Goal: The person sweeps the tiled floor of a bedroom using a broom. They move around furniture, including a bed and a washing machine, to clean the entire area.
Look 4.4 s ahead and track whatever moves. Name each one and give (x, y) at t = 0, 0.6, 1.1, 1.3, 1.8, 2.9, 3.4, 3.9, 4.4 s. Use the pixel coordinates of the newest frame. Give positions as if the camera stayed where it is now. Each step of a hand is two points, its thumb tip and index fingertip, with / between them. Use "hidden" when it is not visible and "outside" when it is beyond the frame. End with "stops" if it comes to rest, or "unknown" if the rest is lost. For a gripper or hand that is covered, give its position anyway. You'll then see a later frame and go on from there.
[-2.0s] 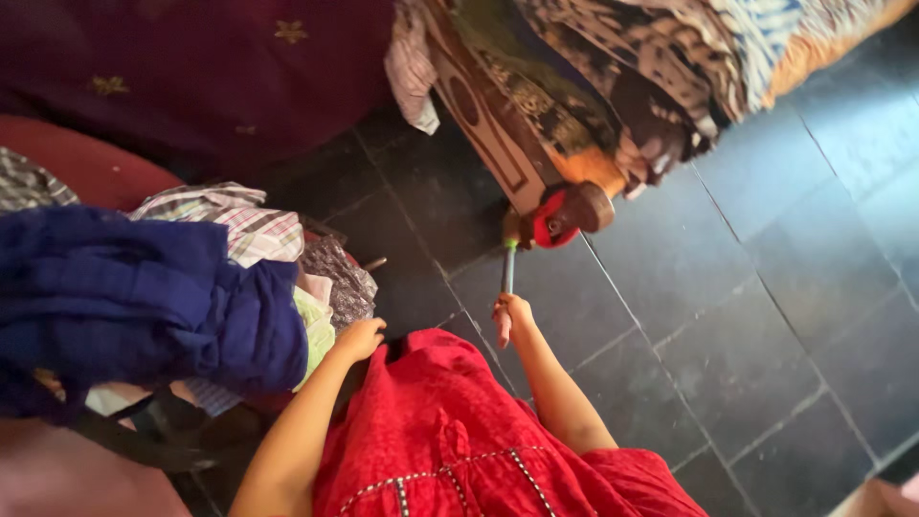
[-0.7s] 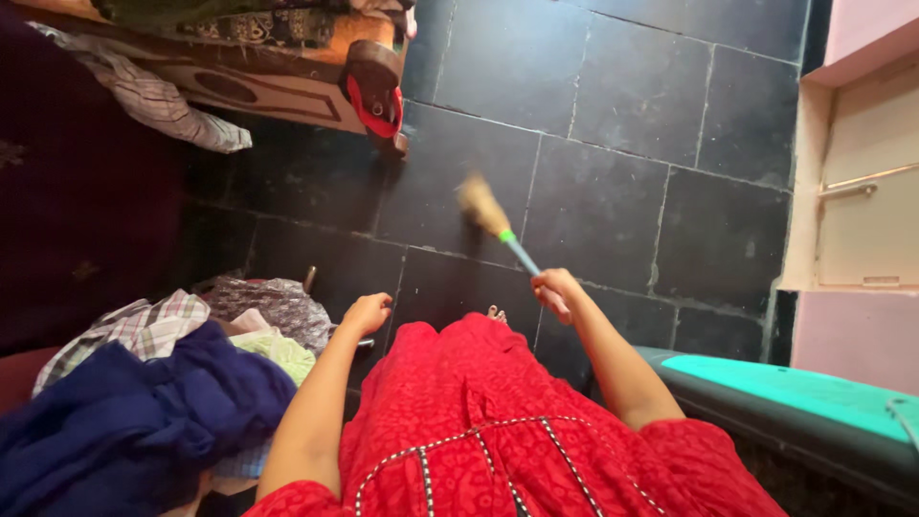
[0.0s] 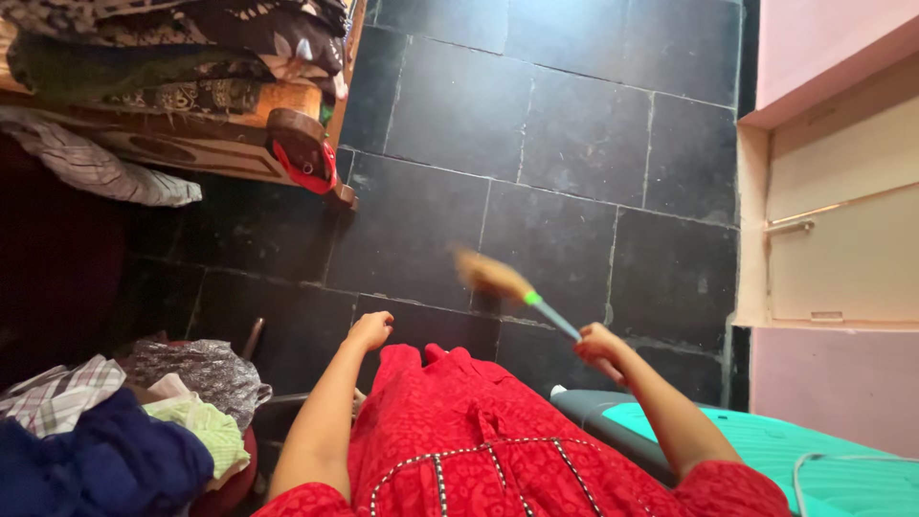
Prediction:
grass broom with green collar: (533, 299) (405, 324) (504, 186) (418, 192) (456, 97) outside outside outside outside
left hand: (393, 329)/(394, 319) (388, 334)/(386, 325) (377, 319)/(376, 311) (372, 281)/(373, 275) (328, 165)/(329, 159) (376, 12)/(372, 9) (363, 18)/(357, 15) (373, 17)/(369, 15) (395, 5)/(393, 3)
right hand: (571, 346)/(571, 346) (472, 358)/(463, 345) (511, 254)/(513, 249) (468, 254)/(467, 241) (452, 150)/(453, 154) outside outside outside outside

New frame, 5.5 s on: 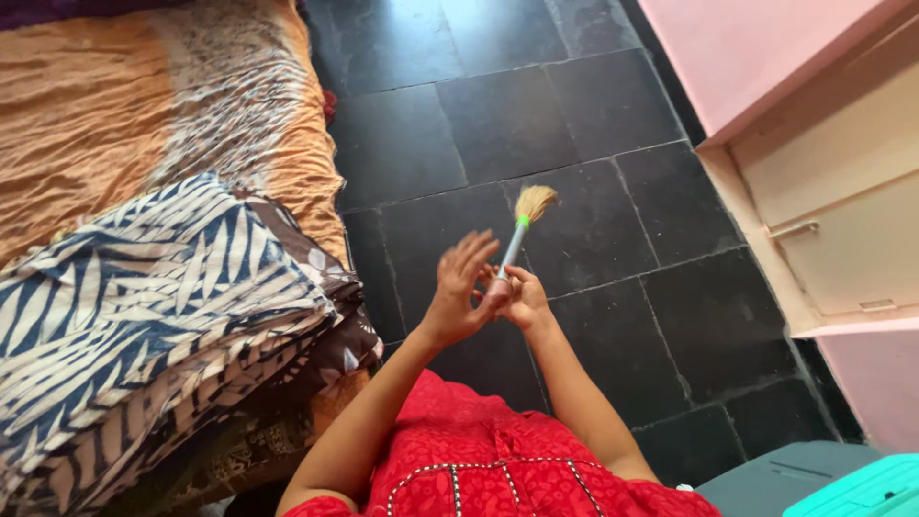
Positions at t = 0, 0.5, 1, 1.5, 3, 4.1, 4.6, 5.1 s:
grass broom with green collar: (521, 224) (529, 291) (535, 351) (571, 359) (641, 514) (652, 494) (609, 291) (753, 494)
left hand: (501, 295)/(492, 246) (635, 379)/(630, 319) (505, 402)/(496, 378) (495, 425)/(488, 406) (540, 300)/(544, 292) (533, 277)/(538, 272) (549, 276)/(552, 270) (628, 318)/(630, 312)
right hand: (508, 267)/(496, 269) (579, 318)/(560, 307) (555, 422)/(558, 423) (601, 404)/(604, 403) outside (619, 493)/(613, 500) (584, 350)/(581, 354) (712, 509)/(706, 515)

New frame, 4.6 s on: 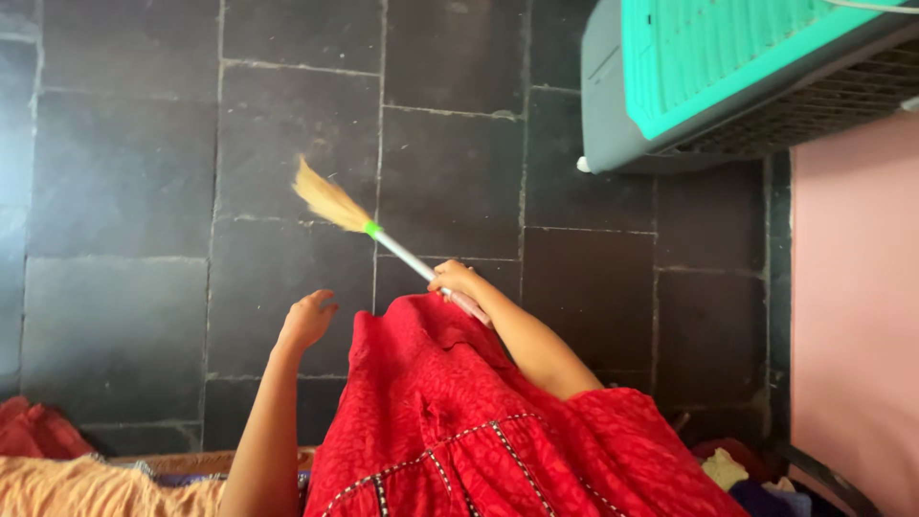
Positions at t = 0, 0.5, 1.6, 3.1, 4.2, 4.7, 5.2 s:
grass broom with green collar: (375, 231) (607, 185) (503, 147) (288, 48) (577, 83) (555, 145) (411, 162)
left hand: (336, 305)/(329, 292) (410, 234)/(405, 223) (375, 199)/(371, 190) (215, 133)/(174, 86) outside outside (147, 154)/(136, 136)
right hand: (429, 288)/(433, 287) (605, 233)/(607, 239) (514, 199)/(521, 203) (468, 78)/(460, 61) (665, 219)/(667, 214) (625, 277)/(631, 275) (417, 188)/(426, 198)

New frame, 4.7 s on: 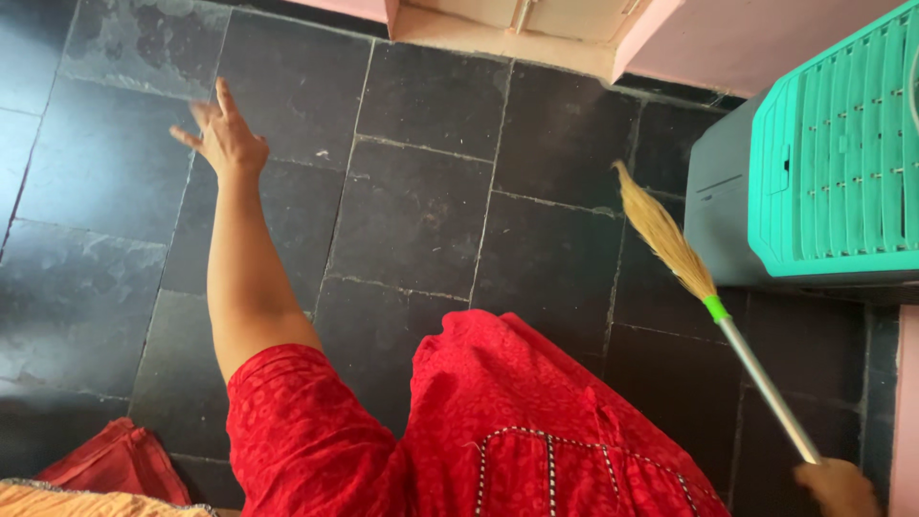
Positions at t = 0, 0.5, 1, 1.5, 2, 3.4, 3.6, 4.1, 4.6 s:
grass broom with green collar: (717, 309) (586, 316) (628, 264) (636, 311) (774, 255) (704, 170) (643, 177) (715, 141) (734, 83)
left hand: (236, 124)/(204, 77) (344, 270)/(336, 252) (364, 281)/(358, 259) (466, 269)/(465, 259) (542, 250)/(537, 232) (519, 176)/(512, 160) (504, 160)/(496, 142) (520, 128)/(514, 108) (564, 79)/(554, 67)
right hand: (799, 471)/(803, 468) (590, 343)/(598, 354) (640, 358)/(642, 361) (634, 371)/(634, 374) (756, 272)/(755, 283) (692, 219)/(693, 225) (641, 219)/(643, 225) (704, 193)/(701, 199) (753, 128)/(752, 136)

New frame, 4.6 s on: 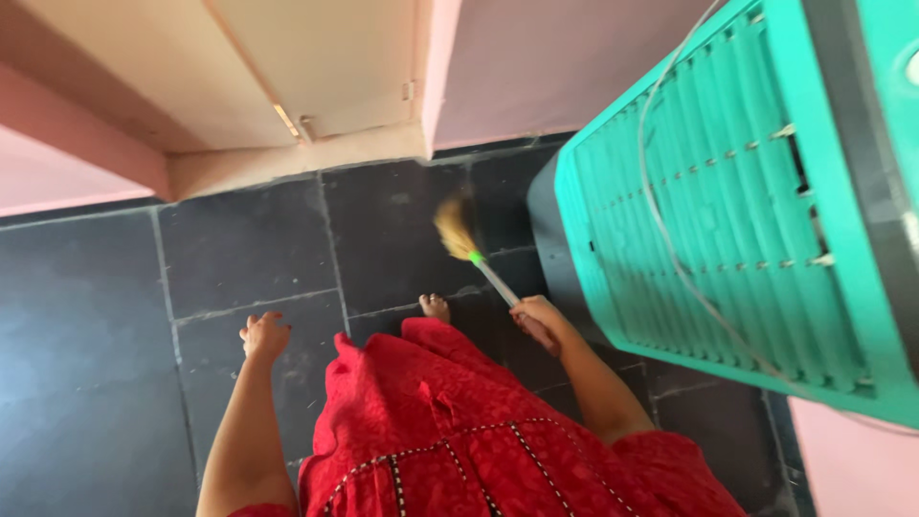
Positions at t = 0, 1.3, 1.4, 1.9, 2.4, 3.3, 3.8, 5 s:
grass broom with green collar: (477, 258) (445, 203) (421, 219) (513, 196) (355, 248) (366, 236) (325, 340) (354, 242)
left hand: (293, 324)/(281, 308) (319, 328)/(312, 317) (314, 347)/(308, 337) (287, 463)/(279, 455) (282, 418)/(277, 412) (295, 456)/(286, 448) (310, 495)/(302, 489) (260, 476)/(245, 472)
right hand: (509, 304)/(511, 312) (463, 244)/(468, 249) (466, 270)/(468, 270) (519, 241)/(521, 250) (432, 301)/(427, 286) (442, 279)/(432, 266) (384, 362)/(386, 361) (409, 285)/(413, 282)

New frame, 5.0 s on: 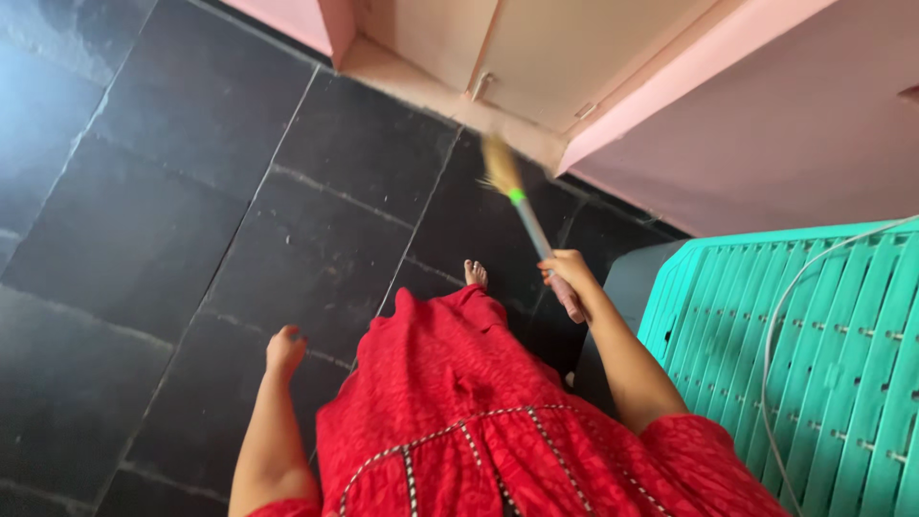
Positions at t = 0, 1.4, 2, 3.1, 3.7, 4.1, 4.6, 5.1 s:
grass broom with green collar: (517, 197) (481, 94) (552, 155) (399, 146) (422, 77) (417, 9) (427, 31) (320, 15)
left hand: (310, 330)/(298, 318) (406, 270)/(393, 269) (378, 296)/(368, 293) (331, 318)/(322, 312) (342, 259)/(333, 259) (379, 208)/(368, 208) (398, 227)/(388, 230) (397, 231)/(386, 235)
right hand: (538, 260)/(539, 260) (523, 141)/(522, 142) (547, 179)/(551, 183) (457, 207)/(456, 206) (483, 123)/(482, 124) (457, 48)/(461, 46) (470, 66)/(472, 67) (401, 50)/(406, 47)

